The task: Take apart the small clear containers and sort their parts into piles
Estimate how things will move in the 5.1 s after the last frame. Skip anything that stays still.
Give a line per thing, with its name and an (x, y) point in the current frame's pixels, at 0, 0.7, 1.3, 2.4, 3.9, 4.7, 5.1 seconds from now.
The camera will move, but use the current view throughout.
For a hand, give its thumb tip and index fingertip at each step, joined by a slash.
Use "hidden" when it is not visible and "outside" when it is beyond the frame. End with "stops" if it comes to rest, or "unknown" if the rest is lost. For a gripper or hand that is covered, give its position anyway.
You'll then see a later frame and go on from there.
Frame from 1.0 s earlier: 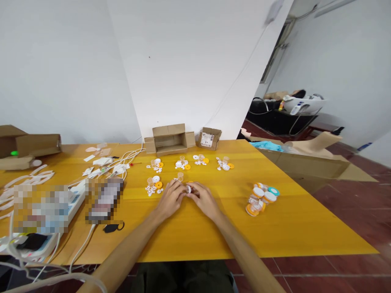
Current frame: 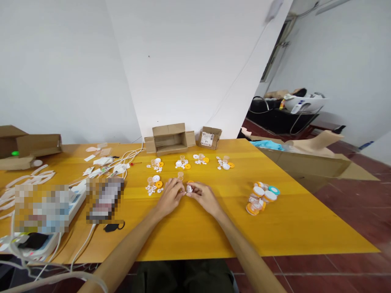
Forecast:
left hand: (183, 192)/(184, 195) (182, 195)/(189, 192) (184, 194)/(190, 194) (180, 190)/(181, 185) (188, 194)/(190, 197) (186, 191)/(187, 195) (184, 190)/(186, 194)
right hand: (186, 194)/(183, 187) (188, 194)/(184, 188) (189, 188)/(187, 185) (199, 187)/(189, 183) (185, 195)/(186, 191) (194, 186)/(194, 188) (196, 187)/(193, 188)

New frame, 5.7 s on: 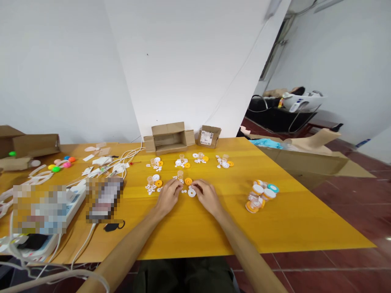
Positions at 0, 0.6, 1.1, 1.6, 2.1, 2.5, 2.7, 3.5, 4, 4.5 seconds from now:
left hand: (179, 187)/(183, 190) (179, 186)/(181, 189) (180, 187)/(184, 191) (182, 190)/(185, 191) (182, 189)/(184, 187) (181, 190)/(186, 186) (182, 190)/(186, 188) (184, 190)/(189, 184) (152, 179)/(151, 172) (149, 188)/(148, 175)
right hand: (191, 185)/(188, 188) (190, 191)/(181, 189) (189, 193)/(185, 188) (188, 189)/(185, 193) (192, 186)/(188, 190) (192, 180)/(187, 183) (195, 180)/(188, 183) (189, 183)/(184, 178) (162, 191)/(158, 192) (159, 192)/(158, 194)

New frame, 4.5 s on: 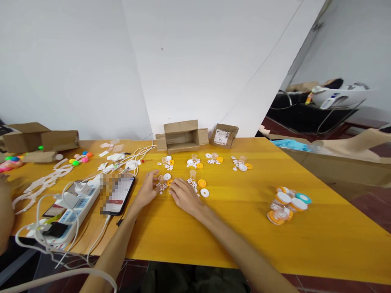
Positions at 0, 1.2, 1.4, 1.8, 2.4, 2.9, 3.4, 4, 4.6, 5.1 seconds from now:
left hand: (159, 186)/(159, 174) (154, 185)/(158, 172) (153, 184)/(157, 173) (156, 185)/(158, 174) (159, 184)/(160, 174) (160, 184)/(161, 175) (164, 183)/(163, 176) (168, 182)/(164, 172) (169, 187)/(173, 183) (189, 199)/(194, 184)
right hand: (170, 191)/(168, 193) (160, 188)/(159, 189) (161, 188)/(158, 188) (168, 176)/(164, 178) (170, 177)/(167, 180) (173, 179)/(166, 181) (171, 182)/(166, 182) (167, 194)/(164, 177) (187, 193)/(190, 175) (190, 193)/(195, 168)

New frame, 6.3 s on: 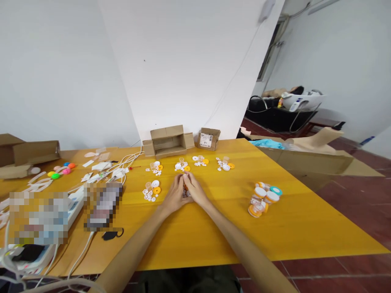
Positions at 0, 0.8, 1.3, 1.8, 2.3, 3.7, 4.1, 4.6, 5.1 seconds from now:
bunch of small white plastic parts: (185, 193) (182, 192) hidden hidden hidden (173, 185) stops
small clear container cup: hidden hidden (254, 207) (253, 207) (225, 202) (197, 198) stops
orange container lid with white insert: (254, 212) (254, 212) (252, 212) (250, 212) (223, 206) (201, 197) stops
left hand: (193, 198)/(189, 175) (187, 193)/(189, 182) (188, 192)/(189, 184) (190, 193)/(188, 182) (189, 188)/(186, 179) (198, 203)/(200, 195) (197, 201)/(198, 194) (199, 203)/(199, 193) (200, 204)/(200, 193)
right hand: (182, 175)/(178, 173) (183, 181)/(185, 169) (236, 201)/(236, 185) (242, 209)/(240, 200) (219, 206)/(219, 198) (196, 199)/(197, 196) (197, 200)/(196, 196) (198, 200)/(193, 195) (197, 200)/(196, 192)

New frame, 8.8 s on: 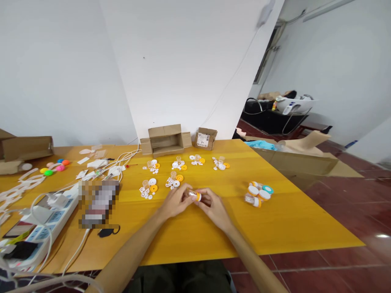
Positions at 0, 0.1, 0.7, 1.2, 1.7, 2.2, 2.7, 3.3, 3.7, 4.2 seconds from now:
small clear container cup: (192, 194) (192, 194) (191, 194) (187, 188) (189, 190) (191, 188) (198, 180) (198, 174) stops
orange container lid with white insert: (198, 196) (198, 196) (198, 197) (199, 194) (206, 189) (205, 189) (205, 189) (205, 190) (200, 196) (198, 197)
left hand: (195, 196)/(193, 194) (195, 199)/(195, 191) (195, 197)/(194, 197) (192, 188)/(189, 190) (191, 194)/(191, 191) (190, 194)/(191, 183) (193, 189)/(200, 184) (196, 186)/(201, 183) (197, 194)/(198, 195) (196, 197)/(198, 201)
right hand: (193, 200)/(195, 196) (193, 200)/(196, 196) (193, 200)/(196, 196) (195, 198)/(195, 188) (201, 192)/(202, 190) (200, 191)/(201, 189) (201, 191)/(202, 189) (201, 191)/(201, 188) (198, 198)/(195, 193) (198, 201)/(191, 193)

